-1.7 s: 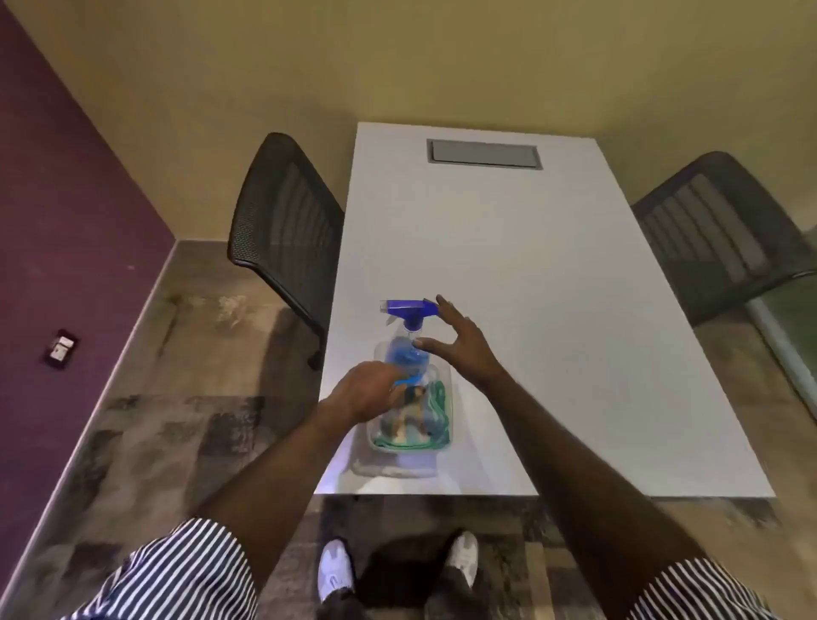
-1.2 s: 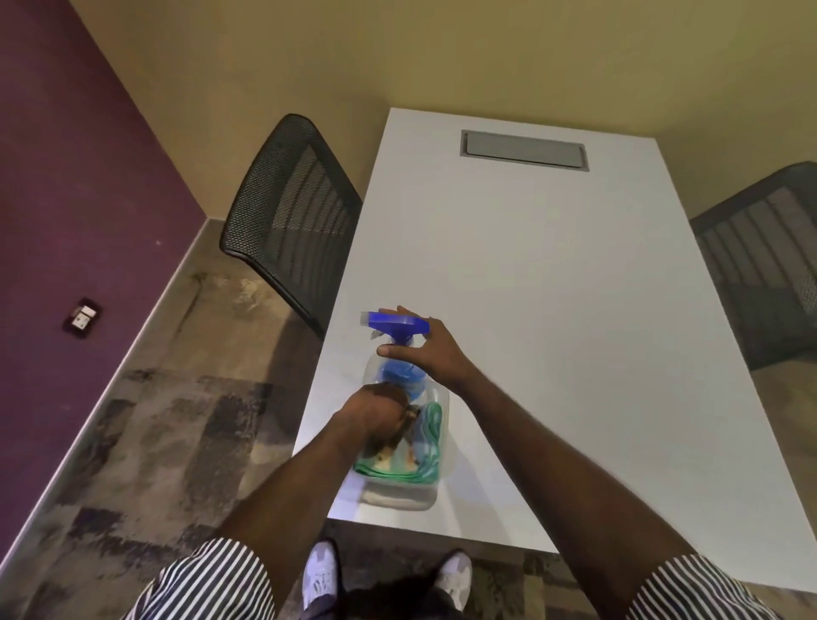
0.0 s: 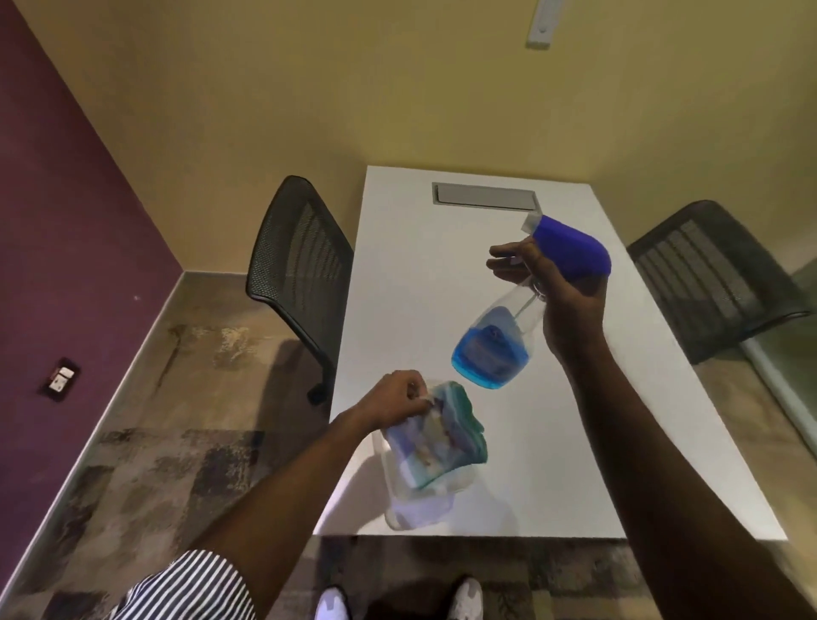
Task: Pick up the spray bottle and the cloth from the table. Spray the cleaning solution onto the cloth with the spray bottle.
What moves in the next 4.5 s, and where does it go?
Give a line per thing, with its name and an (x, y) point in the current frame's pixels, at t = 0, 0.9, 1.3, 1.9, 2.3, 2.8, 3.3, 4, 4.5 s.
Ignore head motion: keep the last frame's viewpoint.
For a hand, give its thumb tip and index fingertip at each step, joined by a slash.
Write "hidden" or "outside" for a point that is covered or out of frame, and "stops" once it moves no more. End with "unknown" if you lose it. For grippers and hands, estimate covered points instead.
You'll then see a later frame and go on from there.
spray bottle with blue liquid: (517, 313) (548, 464) (581, 465) (578, 449) (579, 449) (554, 424) (451, 391) (415, 395) (413, 396)
striped cloth with green trim: (437, 437) (462, 359) (472, 304) (473, 282) (475, 274) (463, 281) (382, 271) (369, 286) (364, 290)
left hand: (424, 405)/(422, 400) (445, 295)/(458, 301) (429, 243)/(452, 245) (423, 220)/(447, 227) (424, 213)/(448, 217) (416, 222)/(437, 227) (334, 232)/(354, 230) (317, 253)/(337, 250) (311, 259)/(329, 255)
right hand: (525, 248)/(514, 240) (535, 343)/(537, 339) (539, 327)/(563, 317) (538, 313)/(585, 310) (532, 310)/(577, 307) (526, 296)/(572, 293) (433, 379)/(439, 365) (398, 386)/(406, 377) (410, 378)/(409, 336)

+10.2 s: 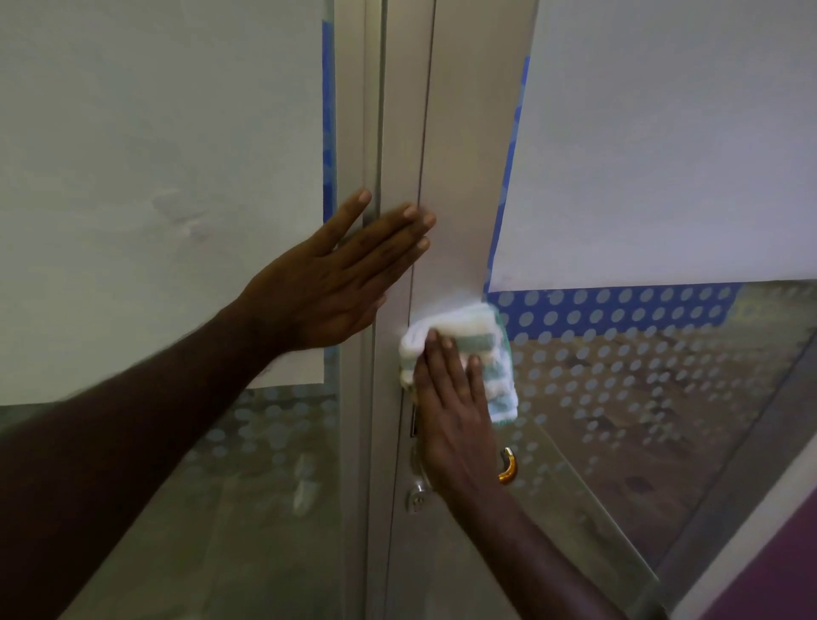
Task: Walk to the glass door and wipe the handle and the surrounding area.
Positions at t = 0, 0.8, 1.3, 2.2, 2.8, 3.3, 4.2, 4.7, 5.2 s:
striped cloth with green trim: (460, 360) (457, 375) (489, 329) (489, 332) (465, 381) (458, 363) (524, 425) (465, 356) (561, 429)
left hand: (391, 283)/(423, 224) (391, 285)/(424, 227) (395, 287)/(424, 226) (392, 284)/(424, 224) (389, 285)/(421, 226) (402, 299)/(423, 225) (403, 308)/(427, 227) (396, 291)/(424, 227) (397, 296)/(423, 228)
right hand: (431, 398)/(424, 343) (431, 412)/(427, 355) (449, 353)/(466, 297) (453, 356)/(470, 296) (434, 407)/(441, 358) (429, 398)/(430, 343) (558, 407)/(540, 382) (451, 399)/(425, 338) (584, 409)/(569, 376)

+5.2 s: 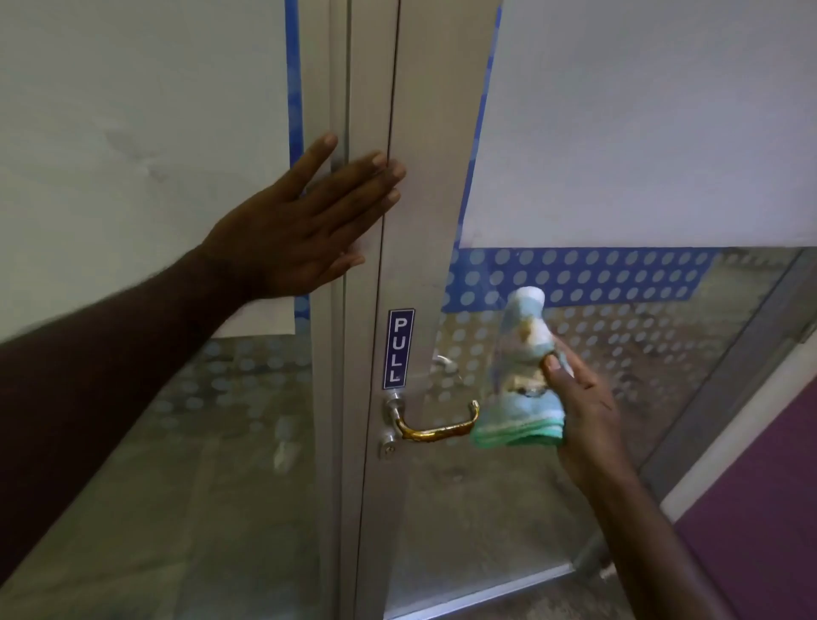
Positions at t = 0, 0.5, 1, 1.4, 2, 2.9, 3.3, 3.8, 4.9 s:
striped cloth with green trim: (521, 377) (465, 411) (463, 431) (442, 431) (436, 434) (408, 432) (428, 433) (426, 431) (453, 432)
left hand: (367, 247)/(393, 177) (366, 247)/(392, 180) (385, 324)/(423, 273) (383, 315)/(418, 273) (386, 317)/(421, 274) (387, 322)/(422, 278) (388, 318)/(421, 272) (387, 328)/(421, 278) (389, 321)/(420, 267)
right hand: (542, 359)/(530, 329) (436, 429)/(428, 404) (433, 436)/(434, 426) (401, 440)/(413, 419) (405, 423)/(403, 415) (392, 452)/(375, 420) (435, 458)/(416, 421) (398, 434)/(400, 412) (456, 414)/(453, 423)

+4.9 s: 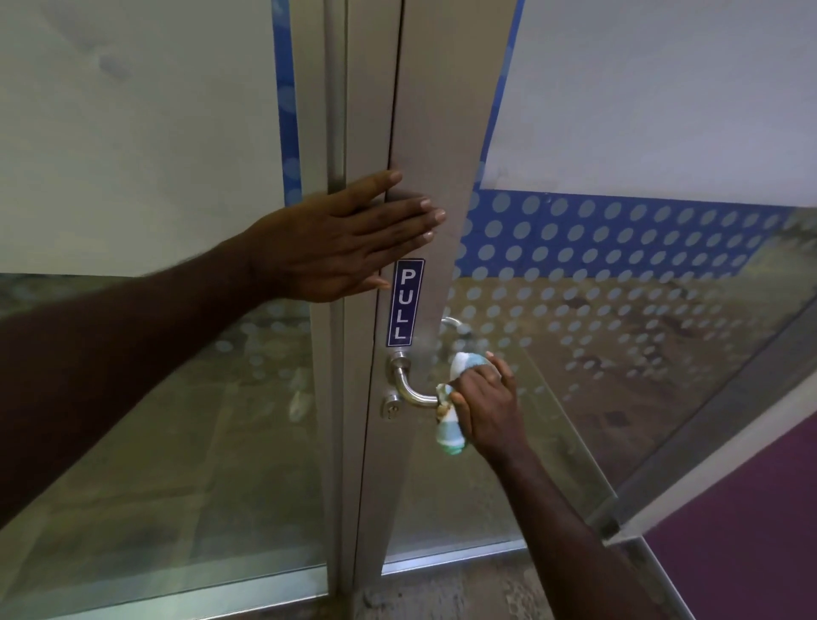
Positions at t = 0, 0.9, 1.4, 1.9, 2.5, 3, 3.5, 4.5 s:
striped cloth with green trim: (460, 396) (460, 392) (449, 404) (434, 419) (436, 396) (472, 385) (435, 397) (485, 521)
left hand: (394, 270)/(432, 209) (394, 277)/(434, 214) (395, 277)/(435, 215) (396, 278)/(434, 216) (396, 280)/(434, 215) (395, 279)/(435, 214) (407, 301)/(436, 227) (496, 304)/(448, 325)
right hand: (463, 377)/(461, 387) (471, 384)/(497, 376) unknown

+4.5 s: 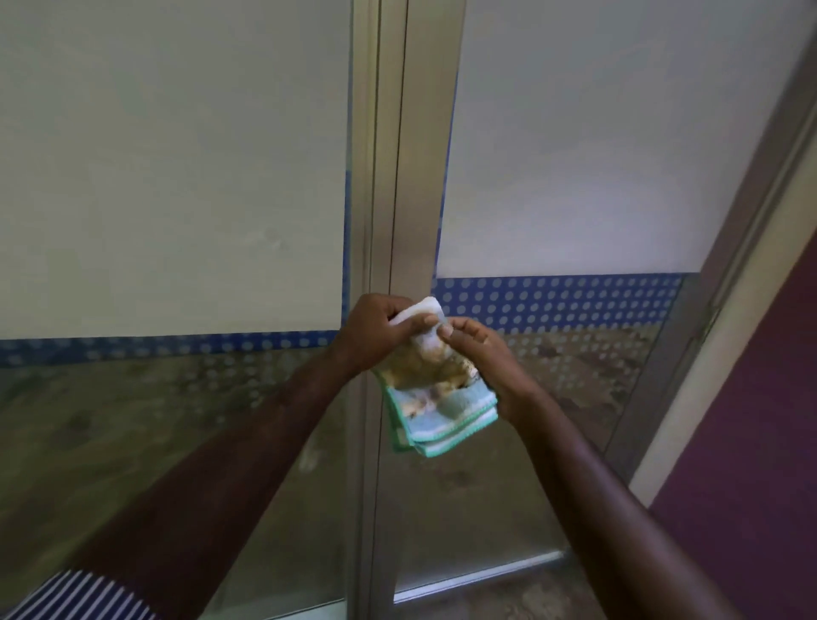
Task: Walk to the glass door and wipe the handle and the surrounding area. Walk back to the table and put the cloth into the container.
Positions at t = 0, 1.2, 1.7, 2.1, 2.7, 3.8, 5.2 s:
striped cloth with green trim: (434, 384) (97, 419) hidden hidden hidden hidden hidden
left hand: (431, 319)/(419, 329) outside unknown
right hand: (442, 325)/(433, 329) (159, 346)/(146, 358) unknown

